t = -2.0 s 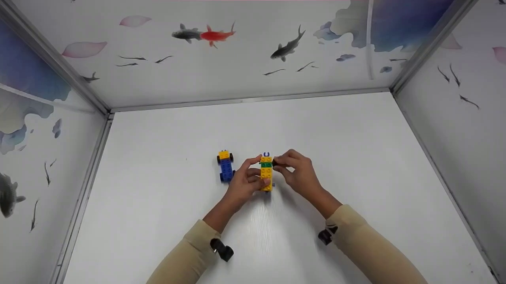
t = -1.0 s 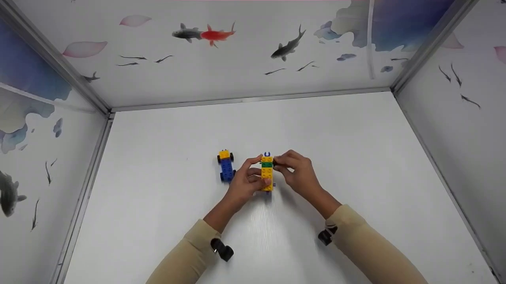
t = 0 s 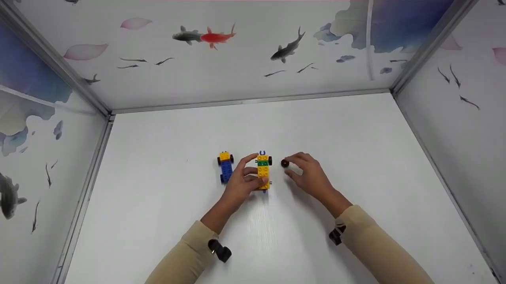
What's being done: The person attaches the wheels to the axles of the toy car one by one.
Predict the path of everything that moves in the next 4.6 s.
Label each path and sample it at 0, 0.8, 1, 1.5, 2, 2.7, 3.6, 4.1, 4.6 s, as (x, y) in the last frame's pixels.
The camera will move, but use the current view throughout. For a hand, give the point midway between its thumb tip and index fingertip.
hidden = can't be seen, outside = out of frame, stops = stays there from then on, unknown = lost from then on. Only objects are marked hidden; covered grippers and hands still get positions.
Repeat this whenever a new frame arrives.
black toy wheel: hidden (303, 165) (304, 166) (305, 167) (306, 168) (306, 168) (288, 168) (280, 171) (276, 175)
right hand: (288, 167) (303, 166) (304, 167) (306, 169) (306, 169) (307, 170) (289, 170) (282, 174) (277, 178)

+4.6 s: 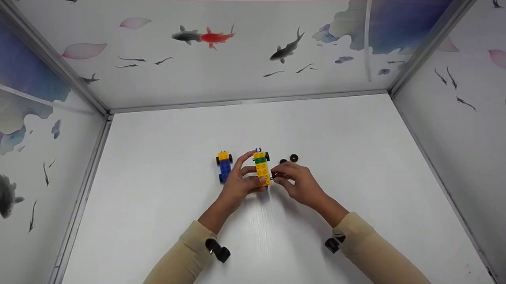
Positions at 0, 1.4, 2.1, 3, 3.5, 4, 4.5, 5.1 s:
right hand: (276, 178) (275, 180) (273, 181) (272, 180) (272, 180) (272, 179) (273, 159) (272, 154)

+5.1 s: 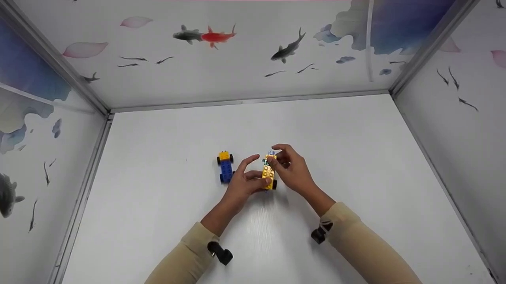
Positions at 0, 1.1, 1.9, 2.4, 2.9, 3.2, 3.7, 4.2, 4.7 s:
yellow toy car with green brick: (269, 171) (264, 174) (260, 179) (261, 178) (263, 176) (263, 176) (263, 175) (263, 172) (261, 171)
black toy wheel: hidden (274, 184) (253, 191) (253, 189) (255, 188) (255, 189) hidden hidden hidden
black toy wheel: (274, 185) (252, 180) (251, 168) (254, 166) (257, 165) (256, 165) (255, 163) stops
left hand: (269, 167) (256, 160) (262, 160) (268, 164) (267, 165) (267, 167) (268, 173) (268, 175) (261, 167)
right hand: (273, 154) (274, 173) (266, 187) (267, 184) (267, 182) (268, 183) (268, 180) (271, 177) (283, 170)

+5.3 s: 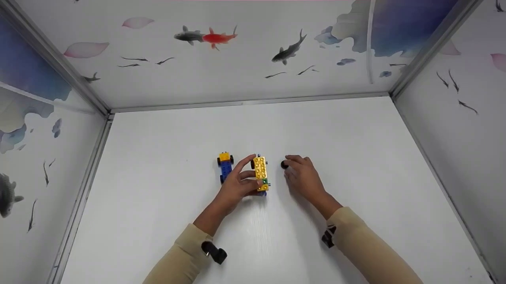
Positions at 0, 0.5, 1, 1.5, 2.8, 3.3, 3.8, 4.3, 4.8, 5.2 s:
black toy wheel: (285, 164) (285, 170) (283, 167) (275, 162) stops
right hand: (288, 168) (287, 174) (285, 167) (276, 164) stops

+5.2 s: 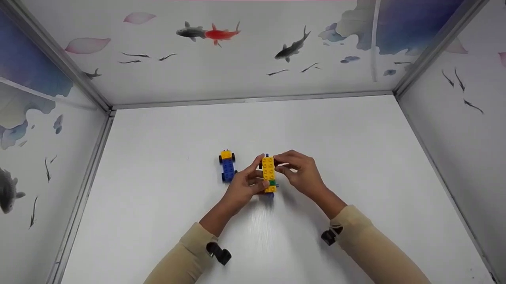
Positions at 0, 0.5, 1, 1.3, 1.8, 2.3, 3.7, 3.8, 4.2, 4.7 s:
black toy wheel: hidden (297, 158) (298, 162) (299, 161) (294, 158) (290, 160) (276, 177) stops
right hand: (277, 165) (294, 157) (300, 164) (299, 162) (292, 160) (290, 163) (278, 180) stops

